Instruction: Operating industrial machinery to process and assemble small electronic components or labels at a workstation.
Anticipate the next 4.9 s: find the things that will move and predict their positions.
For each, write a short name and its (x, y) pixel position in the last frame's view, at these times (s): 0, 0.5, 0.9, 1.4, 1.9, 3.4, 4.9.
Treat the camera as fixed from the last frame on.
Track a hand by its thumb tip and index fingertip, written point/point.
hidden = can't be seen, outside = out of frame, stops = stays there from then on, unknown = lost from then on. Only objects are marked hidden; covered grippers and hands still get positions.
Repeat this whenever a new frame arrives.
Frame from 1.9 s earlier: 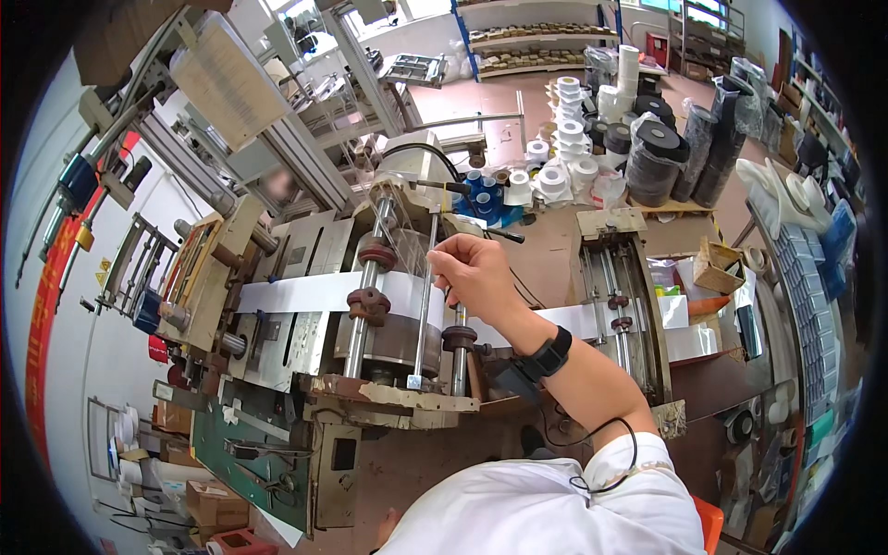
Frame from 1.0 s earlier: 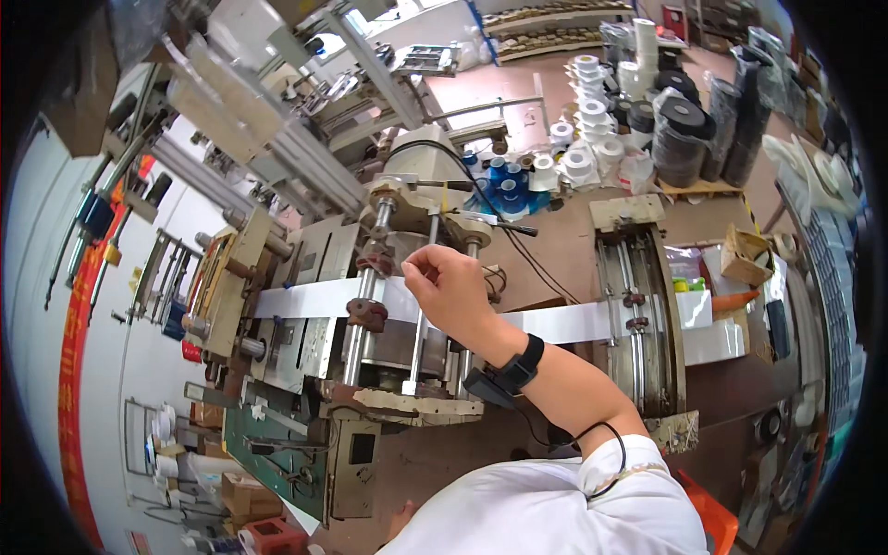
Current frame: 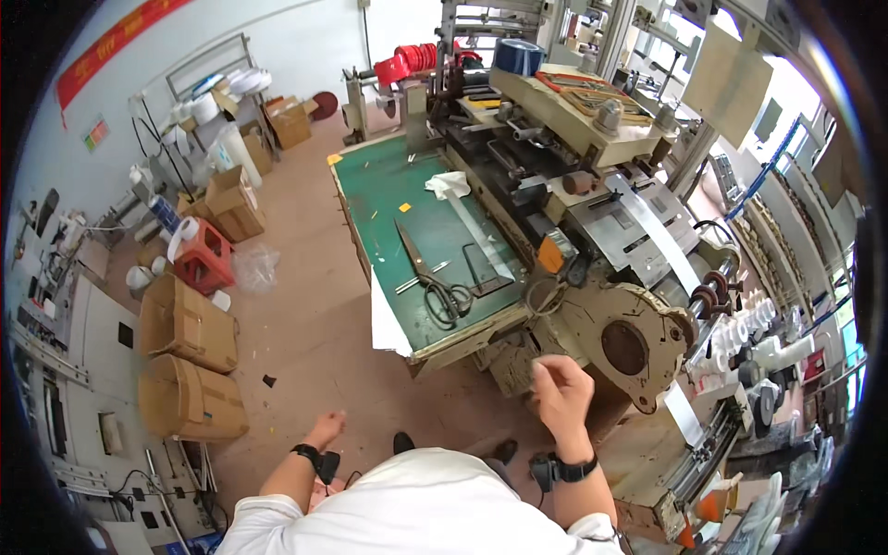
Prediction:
left hand: (344, 413)/(344, 422) (330, 303)/(336, 308) (365, 212)/(367, 206) (377, 205)/(386, 194) stops
right hand: (542, 365)/(541, 365) (420, 343)/(426, 330) (441, 309)/(448, 302) (395, 299)/(407, 300) (489, 196)/(516, 206) (389, 349)/(392, 345) (529, 192)/(527, 201)

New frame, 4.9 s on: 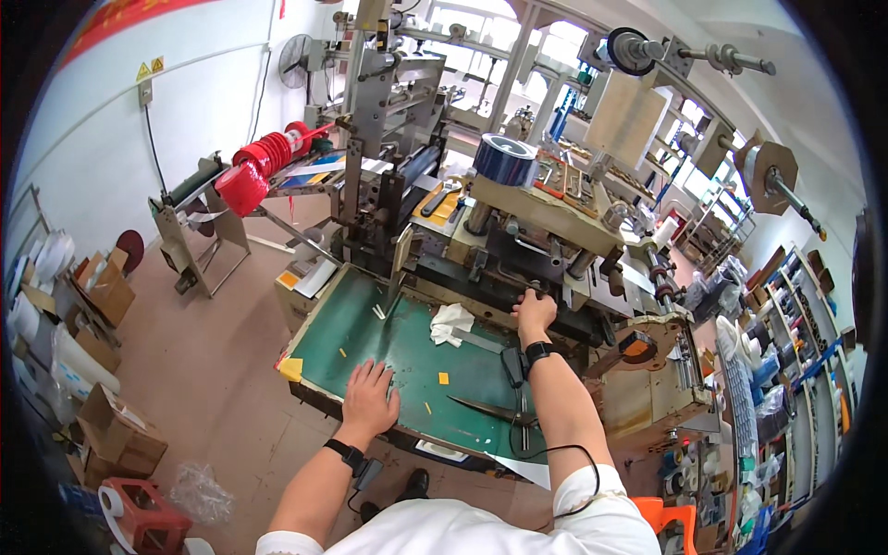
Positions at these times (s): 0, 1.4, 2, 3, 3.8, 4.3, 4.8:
dark metal plate with handle: (522, 266) (521, 268) (522, 320) (521, 344) stops
slim metal utility knife: (523, 422) (523, 422) hidden (524, 435) (555, 458) (670, 490) (704, 457)
left hand: (395, 391)/(391, 372) (394, 392)/(388, 372) (394, 387)/(389, 366) (375, 388)/(377, 366) (350, 368)/(353, 353) (597, 454)/(583, 468) (663, 424)/(658, 430)
right hand: (531, 289)/(527, 296) (507, 288)/(517, 283) (485, 382)/(494, 385) (515, 449)/(529, 449) (548, 475)/(550, 485) (652, 499)/(651, 496) (692, 468)/(689, 466)

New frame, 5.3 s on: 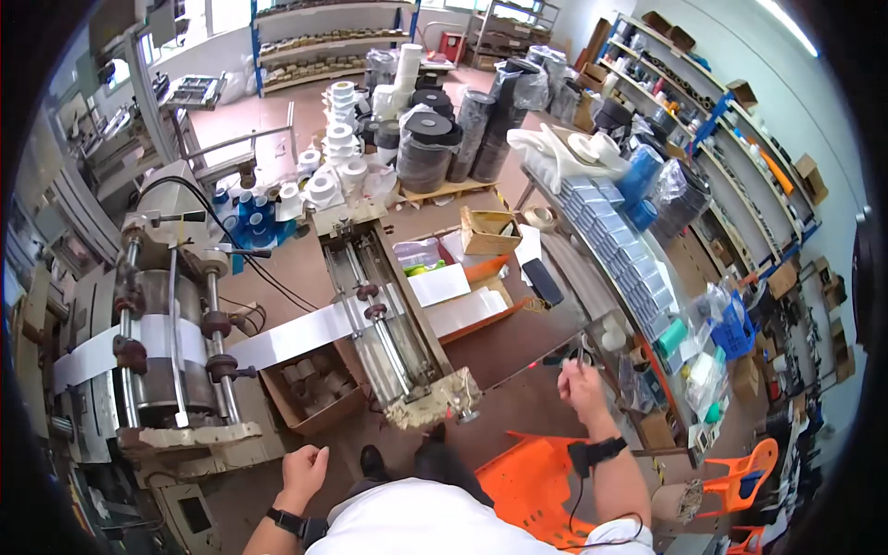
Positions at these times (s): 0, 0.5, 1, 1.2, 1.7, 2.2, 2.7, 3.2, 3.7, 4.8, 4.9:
slim metal utility knife: (580, 355) (434, 248) hidden hidden hidden hidden hidden hidden hidden hidden hidden
green tape dispenser: (426, 268) (426, 268) (426, 268) (423, 268) (458, 218) (480, 425) hidden hidden hidden hidden hidden
left hand: (325, 452)/(319, 461) (373, 526)/(374, 534) (435, 544)/(437, 544) (437, 544)/(443, 546) (416, 524)/(420, 529) (358, 510)/(357, 512) outside unknown
right hand: (566, 360)/(565, 381) (442, 261)/(443, 255) (401, 285)/(402, 276) (408, 275)/(409, 269) (462, 205)/(459, 203) (501, 335)/(476, 332) outside unknown

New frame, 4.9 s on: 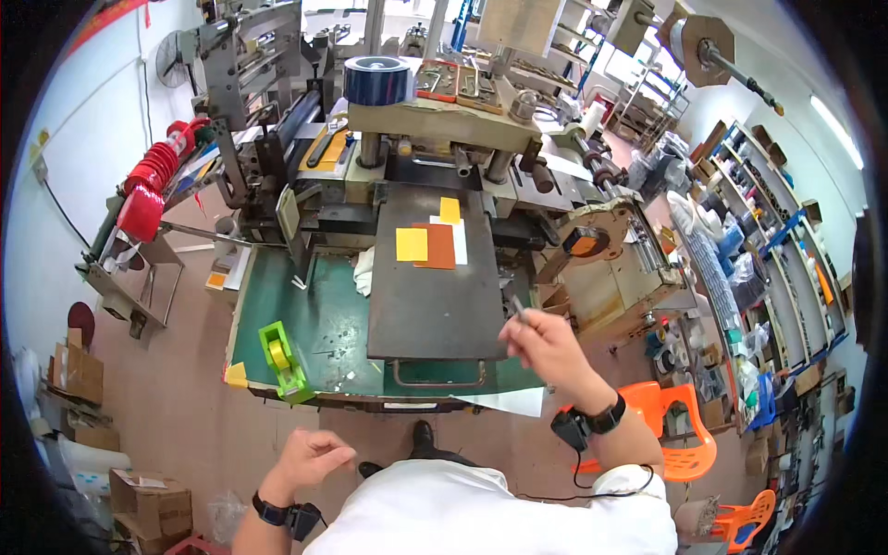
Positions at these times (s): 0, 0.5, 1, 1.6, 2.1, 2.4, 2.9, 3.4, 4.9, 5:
slim metal utility knife: (520, 314) (523, 254) (500, 266) (469, 271) (469, 260) (483, 218) (493, 192) (473, 278) (448, 379) (421, 410)
brown sheet with yellow tape: (429, 246) (439, 248) (428, 234) (412, 234) (411, 232) (411, 246) (436, 243) (426, 245) stops
white sheet with yellow tape: (458, 240) (458, 240) (458, 240) (451, 242) (449, 234) (453, 233) (454, 201) (452, 240) stops
left hand: (349, 446)/(350, 452) (434, 290)/(433, 270) (419, 261)/(424, 236) (408, 264)/(409, 241) (407, 264)/(409, 243) (412, 266)/(414, 238) (421, 278)/(419, 244) (406, 281)/(436, 253) (265, 379)/(280, 390) (265, 379)/(283, 393)
right hand: (506, 332)/(500, 343) (517, 266)/(511, 281) (496, 274)/(493, 271) (474, 280)/(474, 258) (468, 260)/(468, 234) (472, 224)/(468, 215) (473, 207)/(473, 210) (481, 282)/(466, 259) (468, 381)/(455, 367) (443, 411)/(433, 399)

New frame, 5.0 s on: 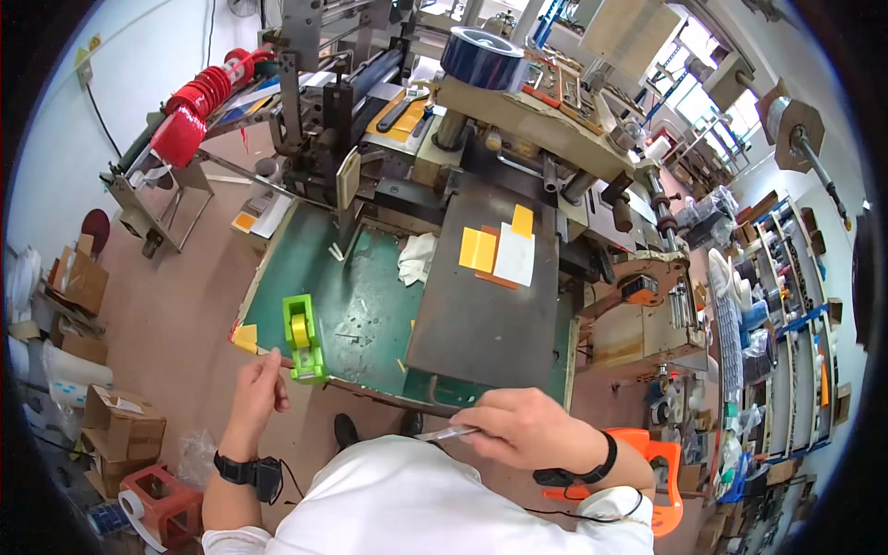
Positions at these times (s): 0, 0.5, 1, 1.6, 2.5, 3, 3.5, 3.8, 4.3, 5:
slim metal utility knife: (447, 433) (345, 414) (327, 418) (324, 420) (328, 428) (332, 425) (332, 424) (333, 423) (329, 416) (320, 385)
left hand: (276, 352)/(291, 368) (284, 353)/(306, 367) (255, 343)/(292, 359) (281, 347)/(295, 361) (285, 364)/(286, 369) (290, 373)/(290, 382) (290, 376)/(292, 382) (292, 378)/(292, 383) (284, 380)/(301, 393) (280, 385)/(302, 397)
right hand: (470, 439)/(462, 424) (354, 423)/(356, 415) (338, 424)/(340, 417) (338, 420)/(341, 413) (348, 426)/(358, 424) (352, 422)/(361, 417) (353, 419)/(364, 417) (353, 420)/(365, 417) (341, 418)/(344, 409) (339, 395)/(325, 377)

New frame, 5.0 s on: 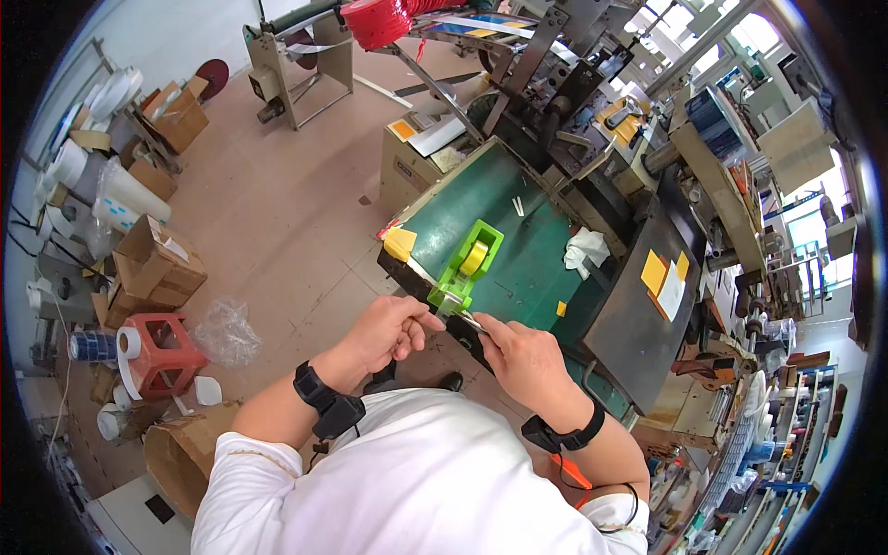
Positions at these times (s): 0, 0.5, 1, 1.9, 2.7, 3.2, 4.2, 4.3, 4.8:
slim metal utility knife: (472, 323) (469, 326) (462, 329) (457, 330) (455, 328) (463, 335) (539, 303) (575, 314) (667, 339)
piece of clear tape: (441, 312) (440, 319) (440, 316) (441, 316) (440, 314) (428, 323) (520, 313) (562, 316) (655, 346)
left hand: (421, 304)/(437, 325) (425, 311)/(435, 328) (437, 321)/(438, 328) (437, 320)/(436, 329) (437, 321)/(435, 330) (424, 327)/(423, 333) (515, 316)/(513, 319) (553, 319)/(553, 317) (660, 342)/(649, 342)
right hand: (487, 341)/(482, 317) (485, 343)/(478, 322) (477, 348)/(474, 324) (478, 348)/(472, 324) (484, 350)/(481, 342) (485, 355)/(486, 340) (529, 322)/(529, 326) (566, 330)/(565, 334) (658, 351)/(648, 354)

